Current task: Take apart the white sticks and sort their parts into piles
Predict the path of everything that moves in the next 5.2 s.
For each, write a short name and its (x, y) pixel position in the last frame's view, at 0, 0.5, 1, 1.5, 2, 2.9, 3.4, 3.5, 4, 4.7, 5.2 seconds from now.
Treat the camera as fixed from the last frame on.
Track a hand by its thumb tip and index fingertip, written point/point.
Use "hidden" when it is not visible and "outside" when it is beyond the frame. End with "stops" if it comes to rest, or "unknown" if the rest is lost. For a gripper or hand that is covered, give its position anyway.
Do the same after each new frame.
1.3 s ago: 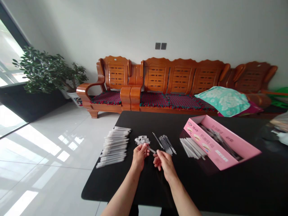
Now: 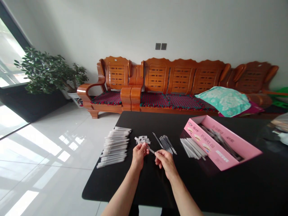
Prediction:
white pen barrel: (146, 146) (145, 146) (138, 143) (142, 145) (130, 139) (151, 152) (153, 151) (156, 154) (196, 148) hidden hidden
thin pen refill: hidden hidden hidden (154, 151) (175, 145) hidden hidden hidden hidden hidden hidden
small white pen cap: hidden hidden hidden hidden hidden (143, 141) (147, 141) (138, 136) (136, 141) hidden hidden
left hand: (147, 143)/(148, 146) (147, 143)/(148, 146) (141, 140)/(141, 142) (145, 143)/(145, 145) (134, 136)/(135, 137) (145, 139)/(148, 139) (146, 138)/(149, 140) (137, 133)/(139, 135) (138, 142)/(137, 141) (137, 146)/(137, 142) (120, 143)/(121, 140)
right hand: (155, 151)/(155, 156) (155, 151)/(153, 157) (160, 153)/(160, 155) (155, 152)/(153, 154) (181, 153)/(179, 154) (155, 153)/(151, 159) (156, 156)/(154, 161) (159, 160)/(158, 164) (194, 147)/(194, 150) (191, 147)/(193, 149) (186, 147)/(187, 148)

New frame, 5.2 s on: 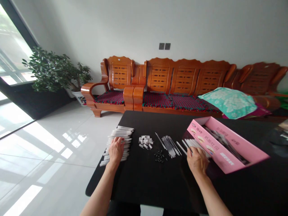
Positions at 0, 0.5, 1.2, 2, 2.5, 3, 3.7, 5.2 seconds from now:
white pen barrel: hidden (124, 142) (152, 143) (148, 145) (149, 145) (149, 145) (149, 145) (147, 144)
left hand: (123, 142)/(124, 140) (127, 142)/(129, 141) (148, 144)/(149, 147) (149, 142)/(150, 145) stops
right hand: (189, 148)/(190, 149) (170, 151)/(169, 152) (161, 148)/(159, 154) (156, 152)/(155, 156) (157, 150)/(155, 157) (156, 152)/(156, 155) (157, 152)/(157, 156) (158, 154)/(156, 156)

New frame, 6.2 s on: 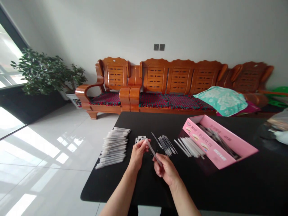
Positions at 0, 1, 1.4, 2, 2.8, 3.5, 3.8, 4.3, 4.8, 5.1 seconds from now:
white pen barrel: (153, 153) (187, 152) (196, 146) hidden hidden hidden hidden hidden hidden hidden
white pen barrel: hidden hidden hidden hidden hidden (128, 146) (146, 150) (145, 146) stops
small white pen cap: (147, 141) (139, 140) (137, 144) hidden hidden hidden hidden hidden hidden hidden
left hand: (148, 142)/(151, 140) (141, 139)/(142, 140) (139, 145)/(138, 145) (134, 146)/(134, 141) (117, 145)/(118, 145) (135, 145)/(136, 145) (146, 149)/(147, 149) (146, 143)/(147, 144) stops
right hand: (158, 152)/(153, 160) (186, 154)/(185, 153) (193, 143)/(194, 142) (179, 150)/(179, 148) (180, 151)/(180, 148) (161, 150)/(159, 155) (157, 147)/(155, 156) (155, 148)/(153, 154) (153, 152)/(152, 158) (154, 150)/(152, 158)

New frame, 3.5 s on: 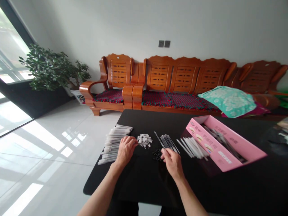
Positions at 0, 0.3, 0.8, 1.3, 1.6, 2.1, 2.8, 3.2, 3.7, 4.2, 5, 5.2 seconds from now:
white pen barrel: (130, 144) (148, 149) (147, 145) (147, 145) (147, 145) (146, 144) (145, 144) (142, 143) (144, 144) (133, 139) (146, 144) (151, 148)
thin pen refill: hidden hidden hidden hidden hidden hidden hidden hidden (155, 152) (182, 146) (172, 144) hidden
left hand: (137, 143)/(138, 144) (148, 148)/(149, 148) (148, 142)/(149, 143) (148, 141)/(149, 145) (147, 140)/(148, 144) (147, 141)/(148, 144) (146, 141)/(147, 144) (143, 140)/(144, 143) (146, 141)/(146, 144) (137, 137)/(138, 138) (148, 142)/(148, 144) (153, 145)/(154, 146)
right hand: (163, 150)/(161, 154) (159, 147)/(157, 155) (158, 147)/(155, 153) (156, 151)/(154, 157) (156, 150)/(154, 157) (154, 152)/(155, 154) (155, 153)/(156, 157) (161, 153)/(160, 155) (156, 152)/(154, 155) (188, 156)/(187, 156) (177, 152)/(176, 151) (170, 147)/(168, 151)

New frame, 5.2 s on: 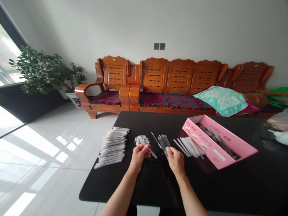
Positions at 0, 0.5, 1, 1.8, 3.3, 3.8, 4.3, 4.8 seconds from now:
white pen barrel: (148, 149) (150, 154) (151, 150) (190, 145) hidden hidden hidden hidden
white pen barrel: (108, 164) (108, 164) (108, 164) (108, 164) (109, 165) (133, 153) (149, 144) (146, 145)
small white pen cap: hidden (143, 143) (144, 141) (135, 143) hidden hidden hidden hidden
left hand: (150, 145)/(151, 147) (143, 141)/(147, 142) (144, 137)/(145, 139) (139, 144)/(137, 142) (122, 163)/(124, 163) (143, 153)/(146, 153) (146, 145)/(147, 149) (146, 141)/(147, 143)
right hand: (167, 147)/(165, 152) (155, 153)/(148, 159) (153, 155)/(151, 160) (188, 145)/(189, 145) (176, 150)/(176, 149) (153, 154)/(153, 160) (159, 148)/(156, 151) (156, 148)/(154, 156)

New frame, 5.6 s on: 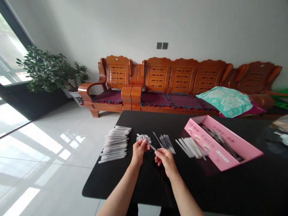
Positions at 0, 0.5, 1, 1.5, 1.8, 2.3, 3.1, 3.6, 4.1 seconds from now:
white pen barrel: (148, 144) (148, 144) (147, 144) (140, 141) (142, 142) (131, 136) (151, 148) (151, 151) (154, 150)
left hand: (148, 139)/(149, 142) (148, 139)/(148, 142) (147, 140)/(148, 141) (141, 138)/(142, 139) (142, 139)/(143, 140) (135, 134)/(135, 135) (156, 146)/(157, 146) (147, 140)/(150, 142) (149, 139)/(151, 140)
right hand: (155, 150)/(155, 153) (156, 149)/(155, 154) (155, 151)/(156, 154) (160, 153)/(159, 153) (158, 152)/(157, 151) (172, 153)/(171, 156) (159, 149)/(155, 154) (154, 152)/(151, 159) (157, 151)/(153, 158)

